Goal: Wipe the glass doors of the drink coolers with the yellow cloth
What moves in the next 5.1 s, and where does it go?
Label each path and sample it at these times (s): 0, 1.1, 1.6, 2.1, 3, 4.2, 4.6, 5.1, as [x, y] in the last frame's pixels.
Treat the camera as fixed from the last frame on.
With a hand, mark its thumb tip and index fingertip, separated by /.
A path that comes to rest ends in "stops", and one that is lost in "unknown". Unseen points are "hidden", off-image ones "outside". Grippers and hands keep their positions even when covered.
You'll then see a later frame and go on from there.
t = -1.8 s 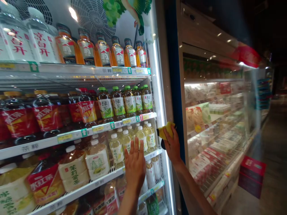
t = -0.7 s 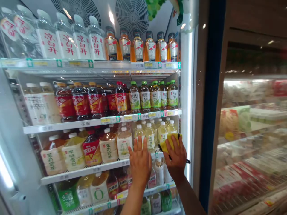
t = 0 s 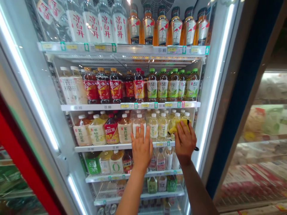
yellow cloth with black trim: [180, 125] [151, 121] [145, 126] [123, 130] [102, 136] [48, 142] [44, 142] [26, 152]
left hand: [149, 139]/[148, 127] [123, 143]/[118, 129] [115, 144]/[109, 131] [100, 147]/[94, 135] [77, 151]/[71, 137] [49, 163]/[34, 149] [40, 166]/[27, 151] [29, 169]/[12, 155]
right hand: [176, 133]/[176, 124] [149, 130]/[147, 117] [142, 135]/[139, 122] [123, 138]/[118, 127] [102, 144]/[98, 133] [50, 153]/[33, 143] [37, 152]/[25, 143] [23, 161]/[13, 153]

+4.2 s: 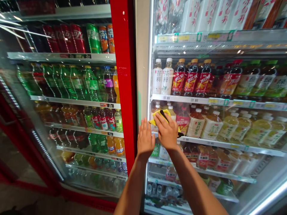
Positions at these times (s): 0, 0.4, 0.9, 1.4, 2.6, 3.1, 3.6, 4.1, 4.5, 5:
yellow cloth with black trim: [163, 117] [159, 116] [145, 122] [151, 137] [172, 143] [179, 142] [190, 141] [200, 136] [228, 126] [242, 140]
left hand: [153, 134]/[150, 121] [147, 135]/[145, 122] [142, 135]/[137, 122] [142, 144]/[140, 132] [162, 151]/[166, 142] [169, 149]/[174, 141] [178, 146]/[183, 138] [190, 145]/[195, 135] [215, 135]/[224, 124] [223, 147]/[232, 138]
right hand: [162, 127]/[155, 116] [154, 123]/[147, 115] [144, 128]/[138, 121] [147, 144]/[141, 138] [172, 151]/[166, 145] [180, 152]/[173, 145] [185, 149]/[181, 141] [200, 146]/[194, 139] [225, 136]/[223, 126] [239, 149]/[234, 139]

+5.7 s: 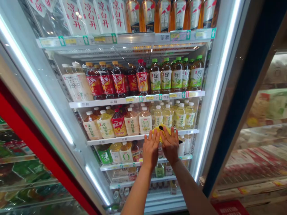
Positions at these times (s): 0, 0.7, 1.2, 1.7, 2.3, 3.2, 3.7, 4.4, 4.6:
yellow cloth with black trim: [164, 131] [162, 128] [174, 130] [184, 131] [198, 137] [210, 141] [206, 149] [191, 151] [195, 152]
left hand: [154, 143]/[158, 132] [155, 144]/[156, 131] [162, 143]/[162, 130] [169, 143]/[171, 130] [179, 145]/[185, 134] [188, 147]/[196, 136] [180, 153]/[188, 142] [171, 160]/[179, 149] [167, 163]/[173, 150]
right hand: [162, 139]/[158, 132] [160, 136]/[156, 129] [171, 137]/[168, 129] [181, 137]/[177, 132] [197, 141]/[192, 133] [210, 144]/[208, 135] [207, 153]/[206, 144] [191, 156]/[187, 147] [193, 158]/[190, 147]

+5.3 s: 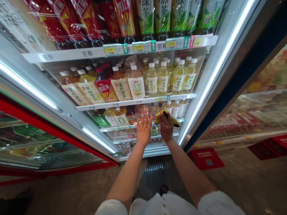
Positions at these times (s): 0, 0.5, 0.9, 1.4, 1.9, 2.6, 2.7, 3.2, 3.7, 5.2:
yellow cloth with black trim: [165, 118] [154, 122] [151, 122] [142, 123] [138, 127] [131, 126] [125, 125] [109, 125] [101, 132] [88, 138]
left hand: [147, 128]/[151, 117] [138, 130]/[145, 120] [127, 132]/[131, 121] [123, 134]/[125, 123] [117, 135]/[121, 124] [105, 137]/[110, 127] [102, 138]/[107, 128] [94, 141]/[95, 132] [88, 143]/[89, 133] [80, 155]/[81, 141]
right hand: [163, 123]/[158, 116] [152, 126]/[146, 119] [150, 126]/[145, 118] [141, 127]/[135, 120] [136, 131]/[129, 125] [130, 132]/[124, 124] [125, 131]/[119, 123] [108, 131]/[101, 124] [100, 136]/[92, 130] [84, 142]/[74, 142]

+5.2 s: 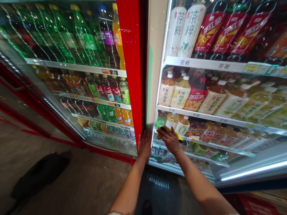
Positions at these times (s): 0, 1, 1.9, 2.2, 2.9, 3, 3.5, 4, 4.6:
yellow cloth with black trim: [167, 133] [155, 127] [154, 129] [158, 129] [161, 140] [165, 139] [176, 137] [187, 139] [206, 138]
left hand: [147, 143]/[152, 132] [149, 140]/[151, 133] [152, 142]/[152, 137] [152, 145]/[154, 139] [154, 146]/[154, 142] [155, 145]/[156, 142] [161, 138]/[163, 136] [171, 140]/[175, 138] [180, 142]/[185, 138]
right hand: [162, 135]/[155, 131] [152, 132]/[148, 128] [150, 133]/[146, 130] [153, 132]/[149, 129] [157, 141]/[152, 138] [162, 141]/[157, 138] [173, 139]/[169, 136] [184, 141]/[179, 138] [200, 140]/[200, 135]

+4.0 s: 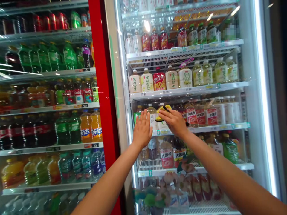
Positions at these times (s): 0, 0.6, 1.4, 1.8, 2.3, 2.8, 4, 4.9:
yellow cloth with black trim: [165, 112] [181, 101] [197, 103] [200, 108] [204, 104] [220, 101] [227, 104] [256, 101]
left hand: [150, 127]/[150, 112] [160, 122]/[160, 106] [180, 119]/[180, 105] [182, 119]/[181, 105] [182, 119]/[181, 105] [185, 120]/[182, 105] [217, 116]/[219, 102] [233, 120]/[244, 103]
right hand: [164, 118]/[157, 115] [180, 109]/[174, 100] [198, 110]/[190, 102] [200, 115]/[191, 106] [204, 110]/[197, 102] [217, 107]/[211, 99] [227, 111]/[221, 102] [257, 105]/[248, 97]

